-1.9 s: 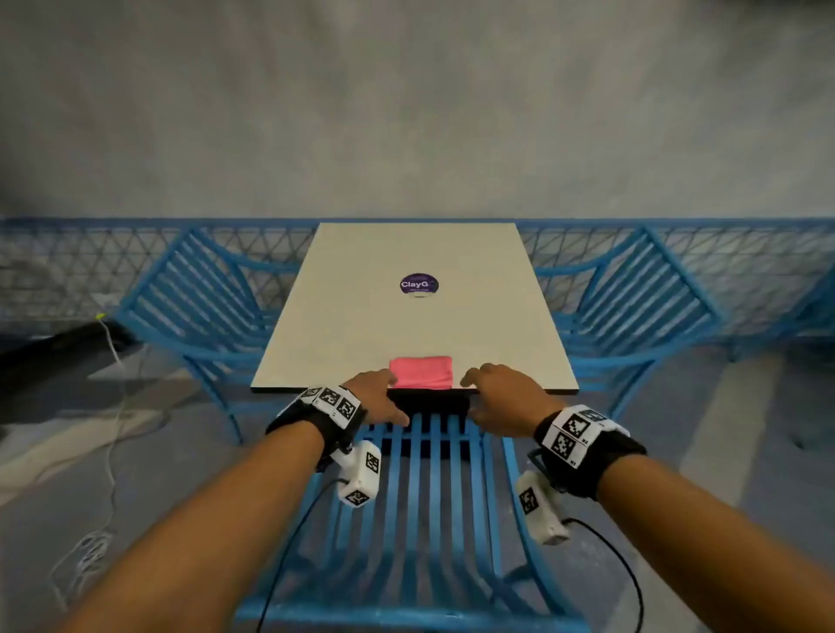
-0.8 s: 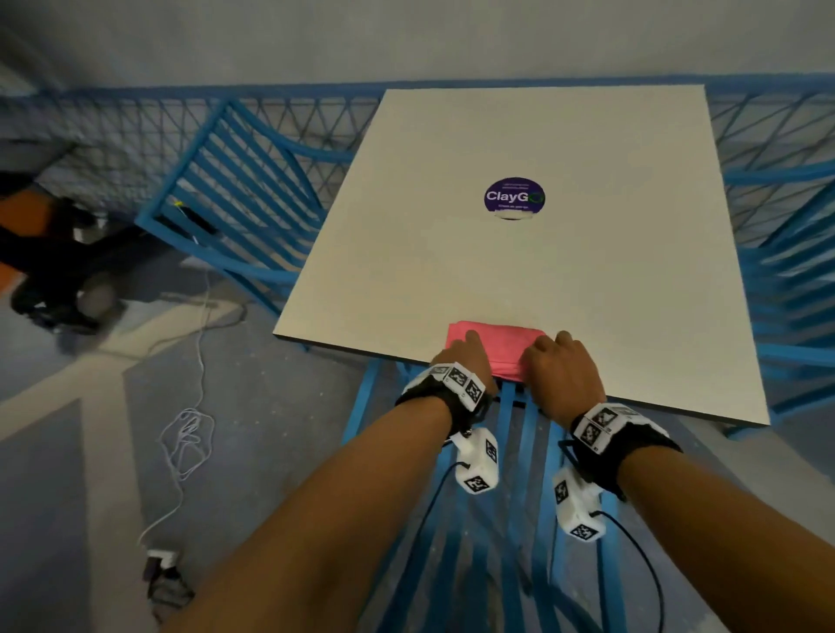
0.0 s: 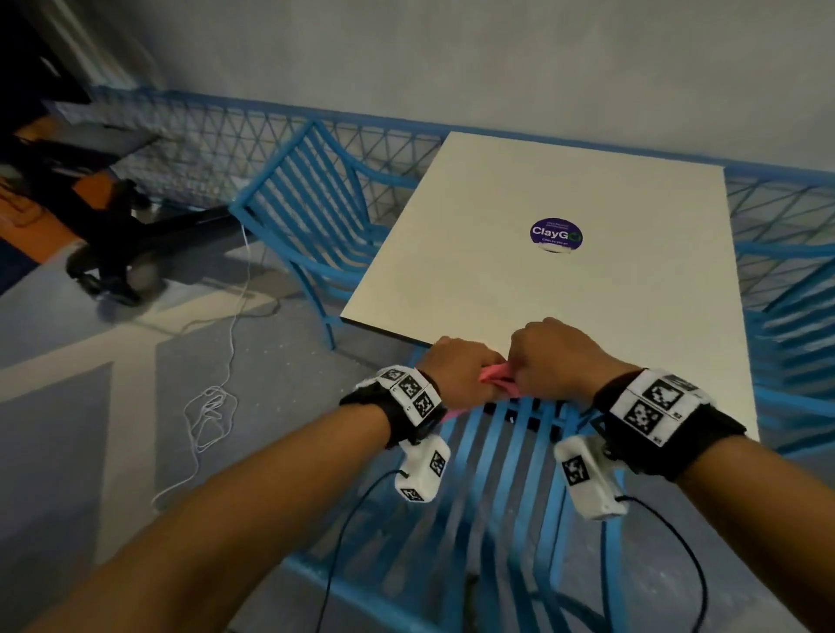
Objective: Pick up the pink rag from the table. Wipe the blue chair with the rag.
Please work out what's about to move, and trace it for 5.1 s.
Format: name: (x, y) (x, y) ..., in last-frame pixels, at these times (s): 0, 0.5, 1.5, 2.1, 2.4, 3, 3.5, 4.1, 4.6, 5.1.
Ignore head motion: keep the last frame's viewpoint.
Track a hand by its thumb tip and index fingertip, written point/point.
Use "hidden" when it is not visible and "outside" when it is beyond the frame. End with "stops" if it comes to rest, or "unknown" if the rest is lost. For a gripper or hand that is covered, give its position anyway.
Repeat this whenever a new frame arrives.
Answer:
pink rag: (496, 378) (325, 549) (482, 628) (415, 570) (444, 632) outside outside outside outside (204, 584)
left hand: (512, 394)/(495, 389) (331, 549)/(337, 534) (489, 625)/outside (432, 582)/(421, 577) outside outside outside outside outside (230, 564)/(214, 586)
right hand: (488, 378)/(534, 379) (319, 547)/(366, 547) outside/(540, 581) outside/(599, 618) outside outside outside outside outside outside

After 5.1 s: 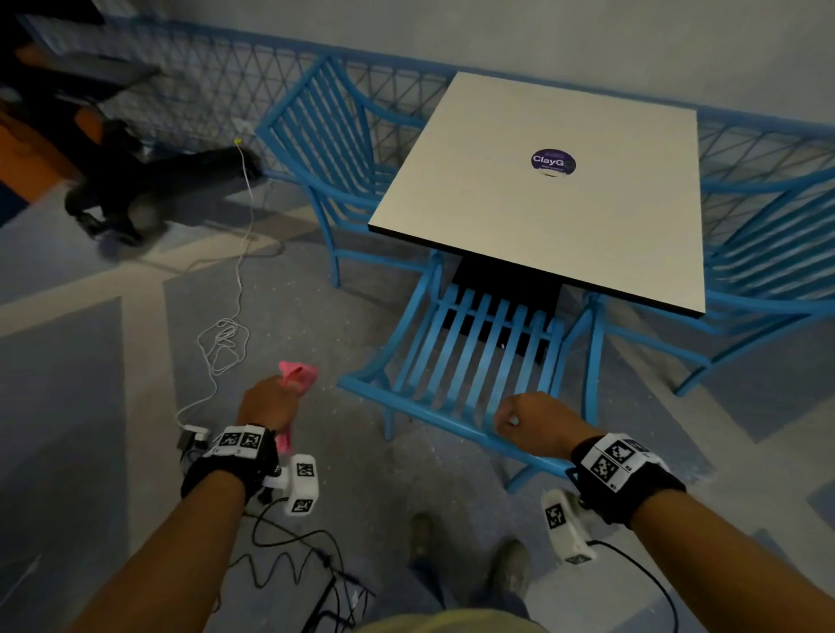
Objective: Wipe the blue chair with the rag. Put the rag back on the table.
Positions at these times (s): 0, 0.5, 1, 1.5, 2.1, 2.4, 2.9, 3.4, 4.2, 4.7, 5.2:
pink rag: (294, 386) (371, 424) (380, 455) (473, 479) (642, 568) (714, 521) (694, 535) (411, 359) (330, 347) (448, 318) (519, 271)
left hand: (316, 367)/(296, 396) (370, 408)/(378, 393) (377, 437)/(390, 423) (468, 437)/(471, 467) (657, 535)/(649, 553) (710, 515)/(730, 516) (696, 530)/(694, 515) (421, 344)/(424, 350) (315, 347)/(339, 335) (455, 304)/(463, 305) (503, 282)/(504, 276)
right hand: (503, 426)/(517, 440) (495, 426)/(504, 439) (516, 435)/(524, 445) (581, 445)/(597, 463) (693, 494)/(695, 510) (755, 487)/(748, 488) (725, 448)/(719, 454) (584, 382)/(584, 384) (451, 338)/(453, 344) (465, 312)/(470, 300) (543, 265)/(552, 269)

